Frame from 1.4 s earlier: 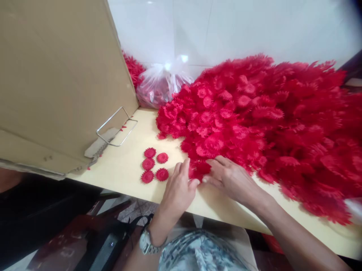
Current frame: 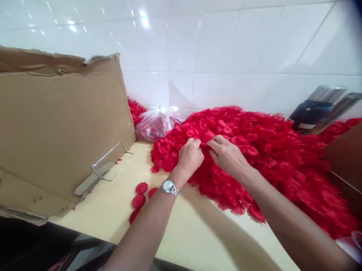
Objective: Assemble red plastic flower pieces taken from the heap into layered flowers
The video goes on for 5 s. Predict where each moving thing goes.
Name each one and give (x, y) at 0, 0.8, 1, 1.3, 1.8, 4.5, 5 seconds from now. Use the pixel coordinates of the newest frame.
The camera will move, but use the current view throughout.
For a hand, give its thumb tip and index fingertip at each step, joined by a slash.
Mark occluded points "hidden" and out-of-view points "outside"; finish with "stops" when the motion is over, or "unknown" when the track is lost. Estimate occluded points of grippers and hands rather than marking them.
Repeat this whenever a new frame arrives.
left hand: (196, 149)/(201, 150) (199, 153)/(200, 141) (196, 149)/(197, 139) (162, 163)/(163, 157) (136, 215)/(139, 208) (197, 227)/(199, 230) (188, 217)/(191, 213)
right hand: (212, 149)/(208, 149) (214, 154)/(210, 142) (207, 158)/(203, 147) (192, 173)/(191, 170) (156, 217)/(158, 220) unknown

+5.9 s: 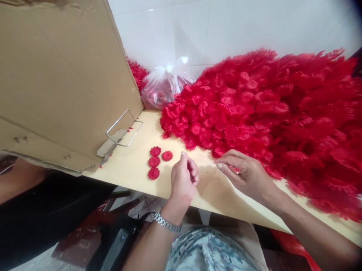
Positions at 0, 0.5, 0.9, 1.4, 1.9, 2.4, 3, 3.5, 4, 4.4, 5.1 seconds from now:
stack of red plastic flower pieces: hidden hidden hidden hidden hidden hidden (187, 164) (177, 175) (178, 170) (191, 169) hidden
left hand: (183, 150)/(192, 168) (180, 146)/(188, 144) (155, 148)/(167, 133) (161, 145)/(178, 131) (163, 144)/(180, 128) (167, 150)/(185, 135) (178, 157)/(186, 149) (174, 165)/(178, 149) (175, 158)/(182, 162) (183, 152)/(197, 165) (195, 153)/(205, 136)
right hand: (219, 164)/(215, 168) (173, 133)/(165, 132) (164, 162)/(162, 141) (175, 152)/(171, 132) (173, 143)/(169, 127) (180, 137)/(174, 127) (195, 134)/(181, 132) (184, 174)/(180, 166) (191, 170)/(186, 165) (203, 149)/(193, 145) (209, 136)/(204, 122)

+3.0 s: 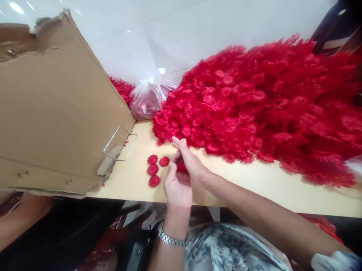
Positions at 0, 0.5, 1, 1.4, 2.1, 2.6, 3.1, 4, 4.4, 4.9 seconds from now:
stack of red plastic flower pieces: (182, 166) (174, 178) (174, 174) (185, 170) hidden hidden (188, 173) (198, 165) stops
stack of red plastic flower pieces: (154, 181) (154, 181) (154, 181) (154, 181) (154, 181) (154, 181) (154, 181) (154, 181) (160, 177) (153, 171)
left hand: (172, 161)/(178, 153) (170, 170)/(171, 154) (169, 163)/(176, 165) (174, 156)/(190, 166) (184, 155)/(192, 137) (186, 154)/(198, 143) (183, 162)/(185, 158) (147, 171)/(143, 165) (162, 181)/(163, 177) (158, 174)/(158, 170)
right hand: (182, 137)/(172, 137) (179, 176)/(175, 169) (185, 171)/(181, 168) (190, 150)/(183, 148) (194, 137)/(189, 124) (189, 138)/(183, 125) (185, 172)/(177, 164) (194, 169)/(191, 163) stops

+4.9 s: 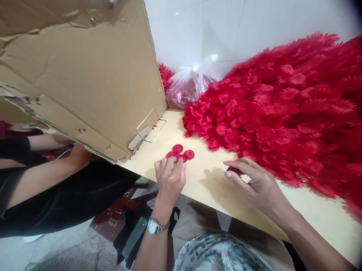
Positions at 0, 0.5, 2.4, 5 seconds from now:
left hand: (184, 163)/(184, 159) (213, 167)/(217, 162) (213, 145)/(225, 131) (222, 151)/(226, 123)
right hand: (228, 172)/(223, 165) (226, 178)/(225, 156) (223, 150)/(212, 132) (255, 141)/(246, 116)

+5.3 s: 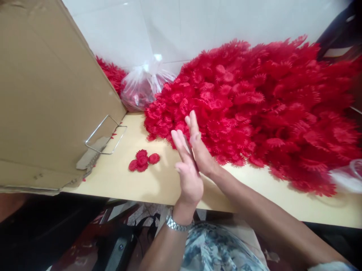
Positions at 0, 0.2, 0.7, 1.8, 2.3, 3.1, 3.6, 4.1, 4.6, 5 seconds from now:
stack of red plastic flower pieces: hidden hidden (187, 165) (188, 173) (195, 179) (193, 173) (191, 174) (178, 166) (189, 167) (191, 171)
left hand: (169, 150)/(185, 127) (173, 146)/(193, 132) (185, 161)/(183, 151) (189, 167)/(187, 176) (188, 169)/(192, 186) (191, 173)/(194, 180) (191, 175)/(195, 182) (177, 166)/(178, 169) (190, 170)/(193, 168) (190, 169)/(192, 173)
right hand: (195, 142)/(193, 115) (184, 151)/(184, 120) (194, 142)/(188, 134) (195, 175)/(196, 169) (191, 180)/(196, 178) (199, 169)/(193, 172) (195, 173)/(194, 177) (211, 136)/(208, 135) (190, 166)/(191, 171) (194, 167)/(192, 173)

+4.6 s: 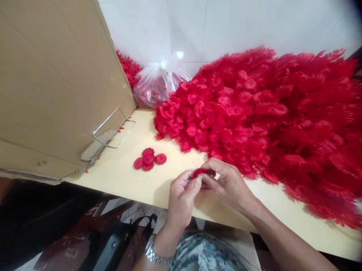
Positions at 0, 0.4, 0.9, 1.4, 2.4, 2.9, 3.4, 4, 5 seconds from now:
stack of red plastic flower pieces: (201, 174) (202, 178) (201, 176) (189, 177) (197, 181) (196, 186) (189, 178) hidden hidden
left hand: (202, 178)/(205, 176) (202, 176)/(203, 181) (200, 175)/(202, 186) (189, 172)/(190, 176) (198, 181)/(200, 173) (198, 179)/(198, 188) (189, 172)/(192, 170) (157, 154)/(169, 137) (168, 157)/(183, 140)
right hand: (201, 173)/(202, 178) (205, 175)/(203, 181) (206, 177)/(207, 180) (218, 144)/(216, 139) (200, 175)/(201, 179) (199, 176)/(204, 190) (199, 181)/(190, 175) (167, 172)/(163, 143) (180, 181)/(178, 137)

